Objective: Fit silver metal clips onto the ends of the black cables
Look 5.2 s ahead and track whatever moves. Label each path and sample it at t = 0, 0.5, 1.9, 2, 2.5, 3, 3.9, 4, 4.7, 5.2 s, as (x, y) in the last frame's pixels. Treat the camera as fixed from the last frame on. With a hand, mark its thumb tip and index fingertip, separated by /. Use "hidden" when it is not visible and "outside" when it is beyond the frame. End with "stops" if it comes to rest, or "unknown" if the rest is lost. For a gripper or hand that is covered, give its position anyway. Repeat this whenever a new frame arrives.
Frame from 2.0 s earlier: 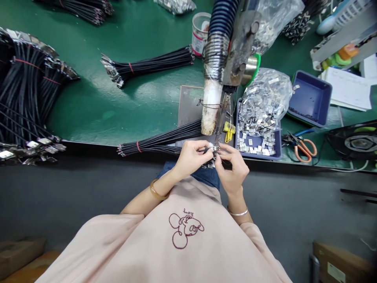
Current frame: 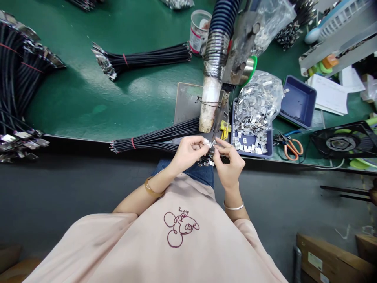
silver metal clip: hidden hidden (238, 141) (240, 140) (226, 146) (211, 148) (211, 145) (218, 144) (213, 146) (212, 142)
left hand: (213, 147)/(208, 151) (212, 146)/(209, 148) (201, 142)/(205, 141) (202, 144)/(204, 145) (203, 150)/(208, 149) (210, 151)/(209, 154) (210, 151)/(207, 156) (211, 152)/(208, 154) (210, 148)/(209, 151) (210, 144)/(210, 146)
right hand: (216, 151)/(215, 153) (216, 150)/(215, 153) (241, 142)/(242, 143) (243, 140)/(244, 142) (229, 150)/(231, 153) (214, 151)/(212, 152) (215, 151)/(213, 150) (223, 153)/(219, 150) (213, 156)/(213, 157) (215, 150)/(213, 151)

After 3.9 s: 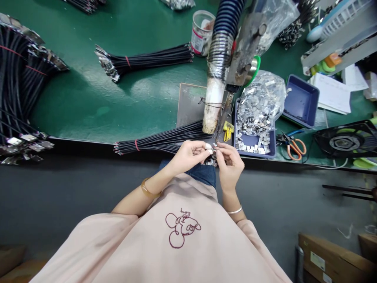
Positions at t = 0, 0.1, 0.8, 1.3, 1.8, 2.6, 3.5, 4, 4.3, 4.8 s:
left hand: (214, 152)/(211, 157) (215, 153)/(212, 155) (214, 149)/(213, 152) (213, 145)/(213, 147) (212, 148)/(212, 151) (214, 152)/(213, 158) (215, 146)/(214, 151) (215, 155)/(214, 158) stops
right hand: (219, 152)/(217, 151) (227, 154)/(223, 151) (217, 157)/(217, 158) (219, 151)/(217, 152) (218, 152)/(216, 152) (221, 151)/(222, 152) (220, 152)/(218, 154) (223, 147)/(225, 151) (221, 152)/(219, 153) (236, 151)/(236, 148)

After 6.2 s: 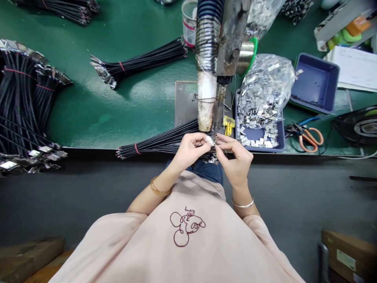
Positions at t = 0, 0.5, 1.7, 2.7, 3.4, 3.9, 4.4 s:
silver metal clip: hidden hidden (249, 132) (214, 147) stops
left hand: (216, 144)/(212, 146) (216, 148)/(212, 151) (212, 156)/(215, 157) (214, 151)/(212, 153) (214, 151)/(212, 154) stops
right hand: (218, 147)/(217, 150) (219, 152)/(220, 155) (253, 131)/(254, 135) (216, 150)/(214, 150) (217, 150)/(215, 151) (219, 153)/(214, 150) (219, 154)/(215, 152)

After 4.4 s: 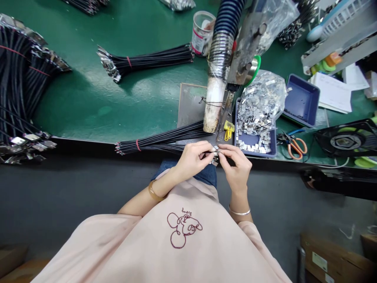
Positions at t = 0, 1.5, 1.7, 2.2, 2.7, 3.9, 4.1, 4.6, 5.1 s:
left hand: (215, 152)/(213, 157) (215, 148)/(214, 152) (215, 148)/(215, 152) (215, 147)/(213, 153) (215, 149)/(215, 152) (215, 146)/(216, 148) (215, 145)/(216, 147) (215, 147)/(214, 151) (215, 149)/(212, 152)
right hand: (221, 155)/(217, 152) (219, 155)/(218, 155) (219, 153)/(218, 153) (219, 154)/(217, 154) (218, 155)/(216, 156) (220, 150)/(219, 151) (220, 147)/(219, 148) (220, 149)/(219, 151) (241, 157)/(245, 150)

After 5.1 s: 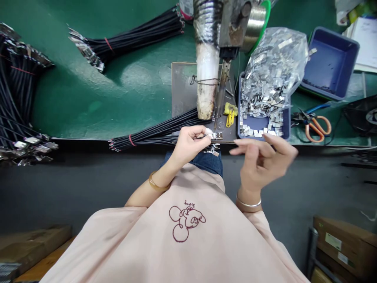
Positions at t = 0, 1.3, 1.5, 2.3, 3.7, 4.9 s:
right hand: (243, 146)/(248, 137) (220, 139)/(219, 142) (220, 140)/(220, 142) (222, 140)/(222, 142) (226, 134)/(228, 138) (219, 137)/(218, 138)

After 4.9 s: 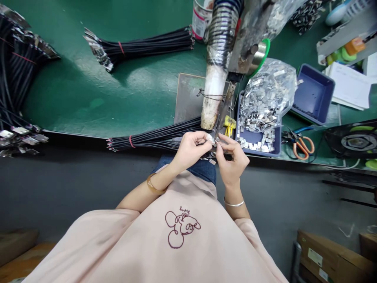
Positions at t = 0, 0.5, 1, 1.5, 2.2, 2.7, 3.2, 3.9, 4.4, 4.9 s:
silver metal clip: hidden hidden hidden hidden hidden (244, 139) (248, 136) (212, 144) stops
left hand: (213, 143)/(210, 148) (212, 145)/(210, 149) (212, 156)/(213, 157) (196, 132)/(199, 131) (198, 142)/(201, 142) (210, 148)/(212, 148) (209, 147)/(210, 149) (209, 149)/(209, 149) (211, 149)/(208, 153) (213, 147)/(208, 152)
right hand: (218, 147)/(217, 148) (218, 151)/(218, 154) (269, 147)/(272, 143) (257, 118)/(255, 119) (249, 136)/(249, 138) (248, 141)/(248, 142) (251, 139)/(250, 143) (215, 147)/(213, 147) stops

